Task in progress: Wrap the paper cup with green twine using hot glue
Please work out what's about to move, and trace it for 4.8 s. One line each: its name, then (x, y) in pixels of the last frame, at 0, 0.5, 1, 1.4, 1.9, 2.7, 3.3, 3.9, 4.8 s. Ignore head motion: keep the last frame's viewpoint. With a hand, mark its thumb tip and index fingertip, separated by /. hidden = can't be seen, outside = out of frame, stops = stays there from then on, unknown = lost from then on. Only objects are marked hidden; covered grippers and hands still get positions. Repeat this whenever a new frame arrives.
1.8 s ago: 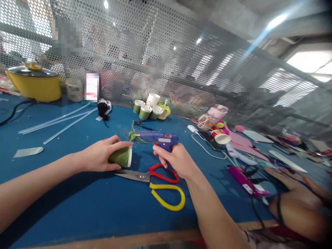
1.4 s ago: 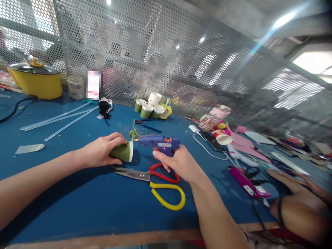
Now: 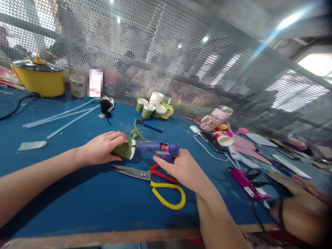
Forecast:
right hand: (156, 156)/(160, 162) (156, 159)/(159, 163) (158, 159)/(165, 166) (157, 154)/(165, 163) (157, 155)/(166, 164) (158, 155)/(170, 167) (157, 155)/(166, 164) (159, 155)/(167, 165) (158, 162)/(159, 167)

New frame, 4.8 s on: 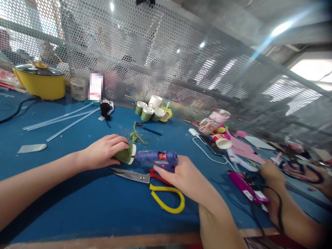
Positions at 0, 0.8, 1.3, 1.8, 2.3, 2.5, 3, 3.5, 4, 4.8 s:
twine-wrapped paper cup: (126, 154) (126, 155) (127, 155) (126, 155) (124, 151) (124, 148) (122, 148) (125, 151) (125, 152) (128, 158)
blue hot glue gun: (160, 158) (162, 152) (163, 152) (164, 154) (166, 138) (169, 135) (165, 139) (168, 142) (174, 148) (174, 148)
left hand: (120, 160)/(128, 150) (120, 161)/(128, 151) (120, 161)/(128, 151) (120, 161)/(128, 151) (120, 159)/(126, 146) (121, 155)/(127, 142) (120, 156)/(126, 142) (122, 161)/(127, 144) (125, 162)/(128, 144) (127, 169)/(132, 150)
right hand: (157, 165)/(158, 170) (157, 157)/(163, 165) (157, 159)/(163, 166) (158, 160)/(164, 168) (159, 147)/(163, 152) (164, 139)/(165, 144) (162, 141)/(163, 147) (138, 144)/(141, 146) (135, 143)/(138, 145) (137, 142)/(137, 139)

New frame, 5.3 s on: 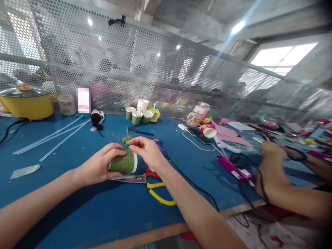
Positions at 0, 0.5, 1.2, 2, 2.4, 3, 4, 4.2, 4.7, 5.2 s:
blue hot glue gun: (160, 145) (160, 145) (160, 145) (160, 145) (156, 143) (150, 130) (151, 136) (152, 136) (153, 137) (154, 138)
long translucent glue stick: (65, 139) (65, 139) (65, 139) (65, 139) (67, 130) (82, 71) (99, 104) (106, 71) (236, 87) (165, 67)
loose green twine: (127, 140) (127, 140) (127, 140) (132, 146) stops
left hand: (121, 171)/(125, 156) (122, 170)/(126, 152) (123, 168)/(125, 148) (75, 137)/(70, 140) (62, 132)/(57, 133) (92, 103)/(98, 107) (145, 125)/(146, 127) (150, 125)/(151, 127) (162, 129)/(157, 132) (157, 128)/(156, 131)
right hand: (129, 147)/(128, 144) (129, 145)/(129, 141) (128, 148)/(128, 139) (152, 134)/(153, 138) (160, 151)/(159, 150) (157, 139)/(156, 132) (145, 142)/(148, 140) (145, 142)/(148, 141) unknown

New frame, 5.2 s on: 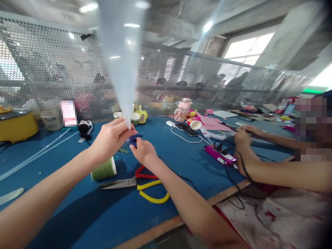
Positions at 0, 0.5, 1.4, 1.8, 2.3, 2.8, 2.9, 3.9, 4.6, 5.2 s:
blue hot glue gun: (133, 140) (133, 142) (133, 141) (133, 140) (133, 140) (133, 143) (132, 142) (121, 143) (120, 144) (124, 140)
long translucent glue stick: (123, 76) (157, 79) (121, 91) (127, 107) (89, 101) (193, 157) (188, 136) (156, 125) (146, 129) (155, 134)
left hand: (134, 130)/(134, 133) (138, 131)/(136, 135) (136, 130)/(136, 134) (136, 131)/(135, 135) (133, 132)/(133, 136) (137, 134)/(136, 136) (137, 134)/(135, 136) (142, 128)/(143, 129) (143, 128)/(142, 121) (98, 159)/(99, 158)
right hand: (132, 145)/(136, 144) (132, 145)/(135, 144) (132, 145)/(136, 144) (133, 144)/(135, 143) (133, 144)/(136, 143) (131, 145)/(134, 143) (131, 145)/(134, 143) (122, 149)/(127, 152) (122, 151)/(128, 154) (125, 149)/(126, 152)

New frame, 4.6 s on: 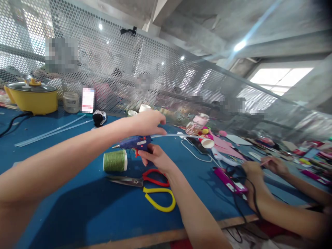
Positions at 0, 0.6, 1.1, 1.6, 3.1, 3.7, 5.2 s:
twine-wrapped paper cup: (115, 162) (115, 162) (118, 163) (121, 165) (117, 157) (118, 168) (111, 152)
blue hot glue gun: (138, 143) (143, 141) (145, 141) (141, 140) (144, 139) (141, 140) (141, 149)
long translucent glue stick: (170, 136) (179, 143) (185, 143) (172, 147) (176, 152) (171, 150) (202, 156)
left hand: (164, 133)/(163, 126) (111, 151)/(109, 150) (118, 159)/(114, 156) (120, 170)/(122, 155) (114, 148)/(117, 148) (119, 158)/(121, 155) (112, 147)/(114, 144)
right hand: (137, 150)/(141, 155) (140, 149)/(139, 152) (139, 149)/(139, 151) (136, 148)/(133, 146) (138, 145)/(134, 144) (135, 145)/(132, 145) (137, 156)/(144, 166)

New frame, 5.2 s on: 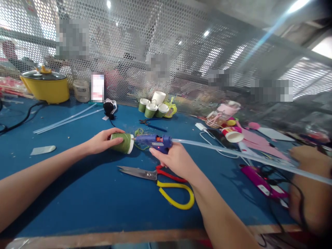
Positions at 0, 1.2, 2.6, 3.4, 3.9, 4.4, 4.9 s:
long translucent glue stick: (241, 154) (241, 162) (242, 157) (244, 157) (242, 154) stops
left hand: (124, 139)/(125, 134) (124, 141)/(126, 135) (124, 147)/(127, 137) (121, 149)/(127, 139) (122, 146)/(126, 137) (123, 144)/(126, 136) (123, 143)/(126, 136)

